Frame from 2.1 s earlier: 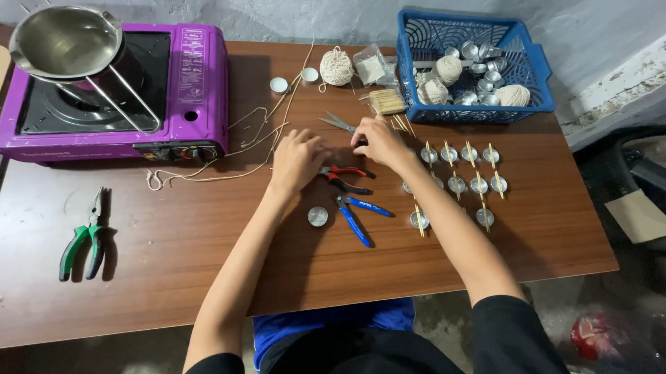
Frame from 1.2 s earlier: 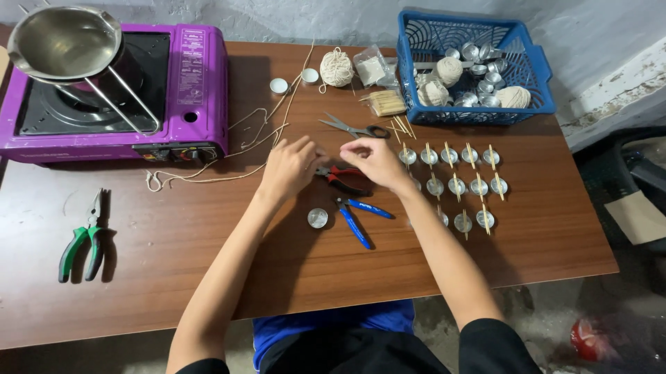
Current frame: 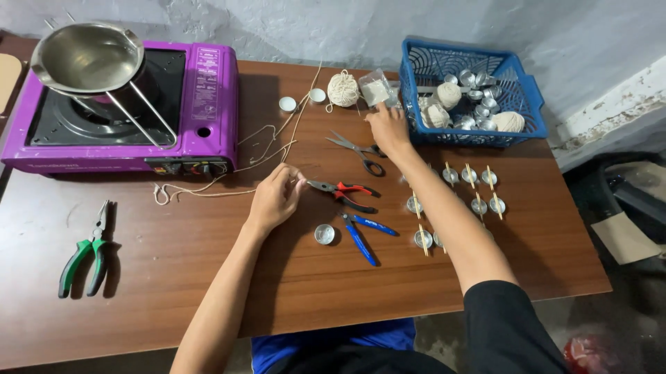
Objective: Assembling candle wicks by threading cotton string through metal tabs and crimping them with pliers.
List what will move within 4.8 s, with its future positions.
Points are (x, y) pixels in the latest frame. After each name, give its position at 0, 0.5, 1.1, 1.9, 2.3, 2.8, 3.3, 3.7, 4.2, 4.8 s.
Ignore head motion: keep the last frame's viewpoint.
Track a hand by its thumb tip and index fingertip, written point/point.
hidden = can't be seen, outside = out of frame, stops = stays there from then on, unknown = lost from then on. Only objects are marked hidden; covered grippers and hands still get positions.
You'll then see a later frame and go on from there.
right hand: (369, 122)/(370, 121) (367, 115)/(364, 115) (364, 112)/(366, 114) (361, 128)/(363, 123) (377, 124)/(377, 124) (370, 131)/(370, 132) (372, 129)/(376, 132) (368, 127)/(374, 131) (352, 132)/(353, 131) (351, 136)/(351, 130)

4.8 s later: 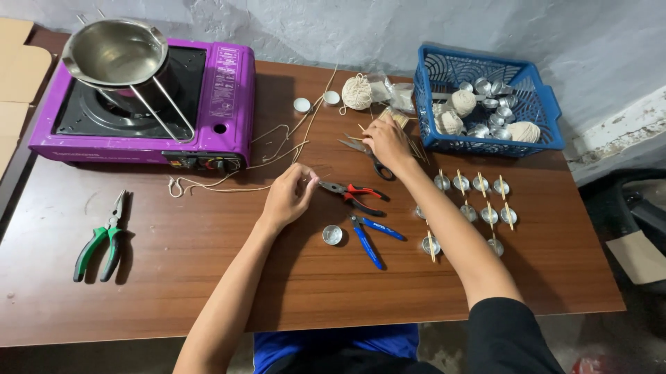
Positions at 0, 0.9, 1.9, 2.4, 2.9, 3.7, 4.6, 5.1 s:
short wick with metal tab: (314, 177) (304, 163) (336, 184) stops
pair of wooden toothpicks: (363, 130) (351, 134) (337, 185) (339, 184) (341, 182) (340, 186) (336, 183) (335, 182)
left hand: (315, 181)/(311, 180) (305, 164)/(307, 165) (337, 184)/(334, 182) (330, 182)/(330, 184) (333, 187)/(332, 188) (340, 187)/(338, 183) stops
right hand: (365, 141)/(365, 135) (352, 143)/(356, 139) (337, 191)/(337, 184) (343, 189)/(346, 168) (343, 185)/(341, 176) (343, 188)/(336, 182) stops

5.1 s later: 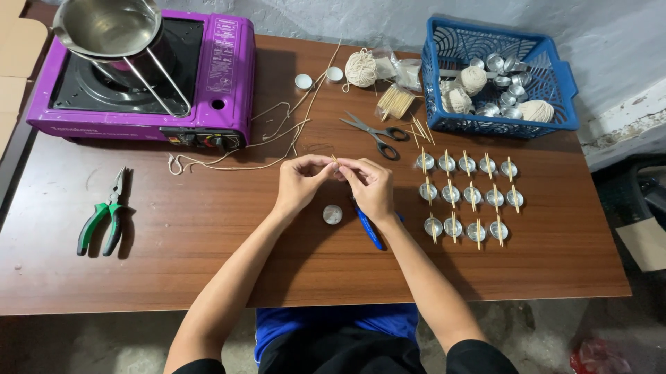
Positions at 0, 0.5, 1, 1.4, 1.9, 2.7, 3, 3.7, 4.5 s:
pair of wooden toothpicks: (336, 160) (337, 168) (334, 174) (333, 183) (334, 181) (341, 164) (342, 164) (336, 169) (337, 168)
left hand: (338, 165)/(336, 158) (334, 169)/(334, 165) (329, 168)/(327, 169) (330, 174)/(323, 173) (332, 178)/(328, 158) (339, 170)/(322, 161) (339, 167)/(320, 159) (335, 170)/(326, 146) (335, 168)/(327, 145)
right hand: (341, 166)/(337, 161) (343, 168)/(337, 164) (338, 174)/(333, 170) (336, 182)/(333, 181) (339, 180)/(337, 179) (345, 166)/(340, 164) (345, 166)/(340, 164) (337, 171)/(335, 169) (339, 169)/(335, 167)

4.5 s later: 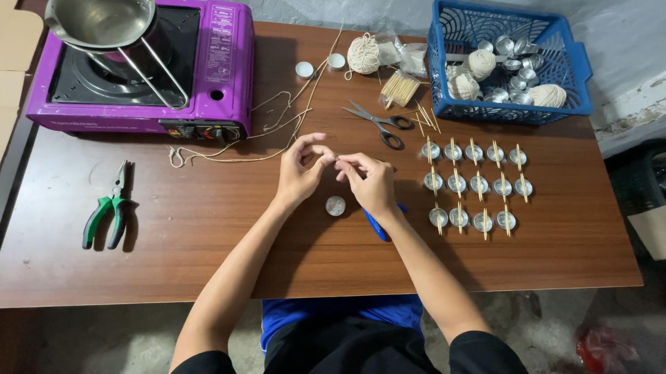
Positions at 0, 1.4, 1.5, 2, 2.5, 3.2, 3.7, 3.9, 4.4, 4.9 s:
red and black pliers: (345, 160) (345, 160) (345, 160) (345, 160) (345, 160) (345, 160) (345, 160) (353, 165) (365, 160) (355, 162)
pair of wooden toothpicks: (338, 159) (338, 160) (339, 160) (338, 158) (333, 151) (331, 157) (328, 147) (326, 146) (325, 136) (332, 140)
left hand: (336, 158)/(328, 135) (336, 156)/(327, 133) (337, 157)/(328, 132) (336, 157)/(327, 133) (337, 156)/(329, 134) (329, 149)/(329, 147) (329, 150)/(333, 147) (324, 150)/(329, 143) (321, 143)/(314, 127) (327, 146)/(317, 131)
right hand: (340, 159)/(337, 157) (334, 164)/(333, 162) (334, 164)/(333, 162) (334, 163)/(334, 158) (338, 163)/(337, 164) (338, 164)/(341, 154) (370, 179)/(372, 167) (360, 180)/(367, 167) (377, 166)/(378, 175) (365, 173)/(364, 175)

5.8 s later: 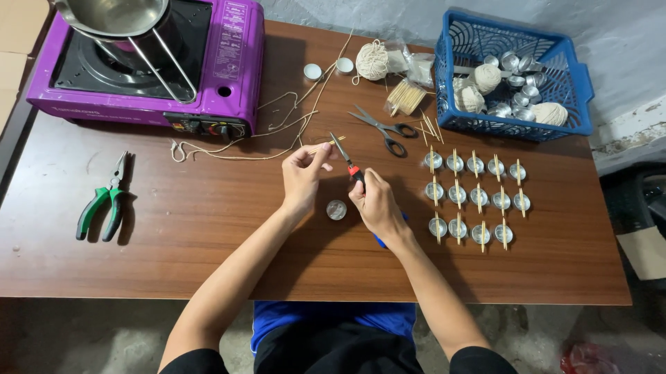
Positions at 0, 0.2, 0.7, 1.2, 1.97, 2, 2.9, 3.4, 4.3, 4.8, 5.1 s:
red and black pliers: (354, 170) (354, 171) (352, 172) (354, 173) (360, 175) (360, 175) (359, 181) (355, 180) (352, 180) stops

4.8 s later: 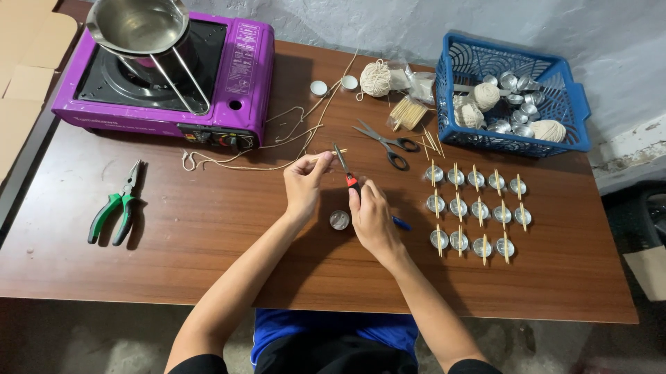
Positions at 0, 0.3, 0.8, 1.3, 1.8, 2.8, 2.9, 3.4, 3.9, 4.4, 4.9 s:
black-handled scissors: (385, 141) (385, 141) (385, 141) (385, 141) (385, 141) (385, 141) (385, 141) (386, 141) (387, 142) (390, 137) (352, 179)
red and black pliers: (352, 181) (351, 183) (367, 189) (375, 192) stops
short wick with metal tab: hidden hidden hidden hidden (312, 167) (324, 154) (324, 151) (325, 159) (332, 156) (323, 144) (327, 147)
pair of wooden toothpicks: (337, 152) (336, 152) (315, 147) (338, 163) (344, 184) (341, 187) stops
left hand: (331, 153)/(332, 154) (332, 152)/(334, 154) (314, 142)/(314, 144) (338, 162)/(335, 159) (309, 173)/(303, 165) (321, 158)/(325, 151) (322, 157)/(326, 149) (324, 159)/(327, 155) (329, 160)/(326, 153) (321, 150)/(318, 140) (322, 155)/(321, 149)
right hand: (351, 190)/(358, 197) (352, 188)/(358, 191) (370, 192)/(384, 186) (362, 186)/(369, 169) (350, 186)/(350, 181) (345, 190)/(347, 187) (346, 185)/(347, 180) (400, 162)/(398, 148) (398, 161)/(397, 140) (390, 163)/(393, 141) (353, 197)/(343, 196)

